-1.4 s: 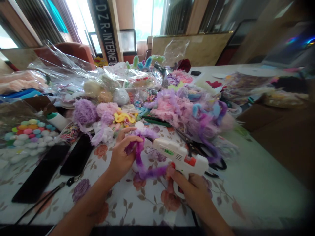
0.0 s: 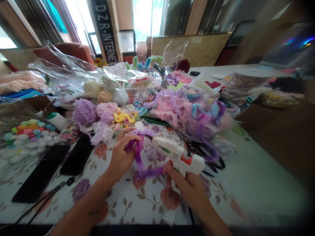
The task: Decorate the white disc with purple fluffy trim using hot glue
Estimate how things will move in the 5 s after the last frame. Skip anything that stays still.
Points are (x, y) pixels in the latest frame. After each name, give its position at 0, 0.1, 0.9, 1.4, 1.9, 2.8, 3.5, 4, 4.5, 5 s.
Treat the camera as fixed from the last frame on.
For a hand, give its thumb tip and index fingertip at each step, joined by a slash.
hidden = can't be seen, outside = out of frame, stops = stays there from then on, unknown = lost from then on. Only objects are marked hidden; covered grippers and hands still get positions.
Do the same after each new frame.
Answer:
white hot glue gun: (178, 158) (178, 158) (178, 157) (179, 158) (178, 157) (178, 157) (176, 156) (272, 154) (270, 143) (264, 147)
white disc with purple fluffy trim: (138, 140) (138, 140) (138, 140) (138, 140) (139, 139) (139, 139) (138, 138) (131, 135) (136, 138) (138, 139)
left hand: (137, 144)/(141, 141) (137, 144)/(140, 140) (137, 144)/(141, 140) (137, 143)/(141, 140) (138, 143)/(140, 139) (138, 142)/(138, 138) (136, 142)/(130, 132) (132, 138)/(123, 129) (136, 141)/(129, 132) (135, 141)/(135, 134)
right hand: (166, 164)/(166, 173) (167, 164)/(167, 173) (166, 164)/(168, 173) (166, 164)/(168, 174) (166, 164)/(168, 175) (166, 163)/(169, 174) (165, 164)/(161, 164) (237, 155)/(232, 155) (258, 147)/(258, 155) (177, 157)/(177, 155)

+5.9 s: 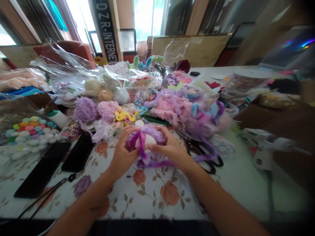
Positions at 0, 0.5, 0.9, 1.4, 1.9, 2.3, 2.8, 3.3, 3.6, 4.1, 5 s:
white disc with purple fluffy trim: (146, 140) (147, 143) (147, 143) (143, 142) (144, 142) (145, 144) (147, 147) (147, 149) (147, 149) (146, 147) (146, 146)
left hand: (145, 144)/(139, 128) (145, 146)/(145, 133) (144, 144)/(144, 133) (136, 140)/(141, 131) (142, 143)/(145, 134) (145, 147)/(147, 136) (146, 147)/(147, 141) (146, 147)/(146, 137) (146, 147)/(146, 137) (145, 145)/(143, 135) (145, 145)/(142, 135)
right hand: (147, 145)/(150, 128) (148, 147)/(149, 129) (148, 145)/(150, 127) (142, 148)/(144, 142) (147, 140)/(146, 141) (149, 137)/(152, 141) (150, 135)/(155, 140) (152, 134)/(155, 140) (153, 135)/(155, 140) (152, 137)/(153, 140) (151, 134)/(154, 133)

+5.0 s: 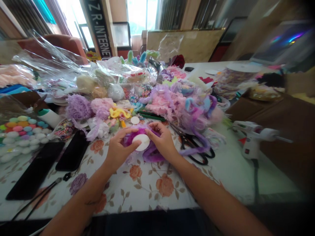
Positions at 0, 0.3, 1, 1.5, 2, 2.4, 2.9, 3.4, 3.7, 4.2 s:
white disc with purple fluffy trim: (141, 142) (141, 141) (141, 146) (142, 147) (142, 149) (143, 147) (142, 150) (142, 152) (143, 149) (145, 143)
left hand: (140, 140)/(137, 131) (140, 140)/(137, 130) (139, 138)/(140, 136) (138, 137)/(139, 134) (138, 138)/(137, 135) (134, 132)/(138, 133) (140, 140)/(137, 137) (140, 141)/(135, 139) (133, 132)/(137, 134) (138, 138)/(139, 134)
right hand: (146, 129)/(149, 128) (146, 127)/(148, 127) (139, 145)/(144, 139) (142, 147)/(146, 139) (141, 147)/(147, 141) (143, 145)/(147, 139) (143, 149)/(147, 144) (142, 150)/(147, 145) (143, 147)/(147, 142) (144, 141)/(144, 133)

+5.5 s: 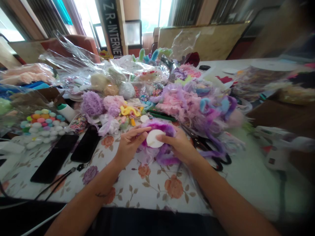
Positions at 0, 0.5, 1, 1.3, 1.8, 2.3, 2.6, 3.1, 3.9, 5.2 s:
white disc with purple fluffy trim: (156, 138) (155, 141) (155, 143) (155, 143) (154, 144) (157, 138) (159, 136) (158, 137) (153, 143) (156, 159)
left hand: (147, 133)/(150, 128) (145, 135)/(147, 129) (148, 135)/(150, 129) (145, 134)/(148, 128) (146, 135)/(147, 129) (146, 134)/(150, 128) (146, 136)/(151, 127) (146, 133)/(148, 127) (153, 143)/(155, 133) (152, 148)/(153, 145)
right hand: (156, 136)/(155, 127) (156, 140)/(156, 129) (154, 140)/(154, 130) (155, 141)/(154, 131) (155, 143)/(154, 133) (156, 136)/(154, 126) (158, 133)/(156, 123) (158, 134)/(156, 124) (152, 144)/(157, 139) (156, 157)/(156, 152)

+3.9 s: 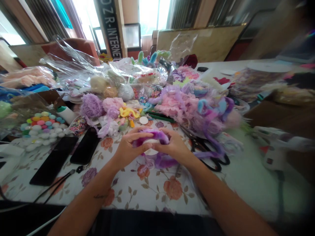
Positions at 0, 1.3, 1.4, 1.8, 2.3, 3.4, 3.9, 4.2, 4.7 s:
white disc with purple fluffy trim: (151, 144) (155, 160) (154, 160) (152, 153) (154, 157) stops
left hand: (152, 144)/(153, 135) (151, 149)/(151, 146) (151, 149)/(151, 146) (145, 137)/(151, 136) (150, 145)/(152, 143) (147, 144)/(151, 139) (148, 149)/(150, 141) (147, 149)/(150, 143) (147, 145)/(148, 141)
right hand: (151, 145)/(155, 140) (154, 158)/(155, 153) (154, 158)/(155, 153) (151, 151)/(150, 145) stops

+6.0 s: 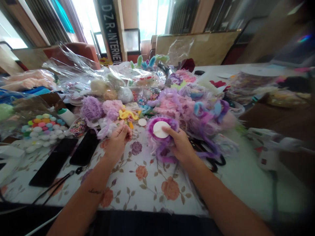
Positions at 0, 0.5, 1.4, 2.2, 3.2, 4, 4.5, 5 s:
white disc with purple fluffy trim: (161, 129) (159, 130) (151, 136) (149, 139) (145, 144) (146, 142) (144, 143) (143, 148)
left hand: (131, 124)/(129, 133) (135, 128)/(132, 126) (142, 132)/(137, 122) (141, 135)/(139, 125) (140, 134)/(138, 132) (140, 139)/(139, 132) (146, 142)/(145, 135) (141, 134)/(143, 131)
right hand: (162, 126)/(162, 124) (160, 128)/(162, 123) (152, 134)/(152, 128) (150, 138)/(150, 129) (146, 144)/(150, 136) (147, 147)/(147, 139) (144, 149)/(146, 142) (143, 148)/(147, 142)

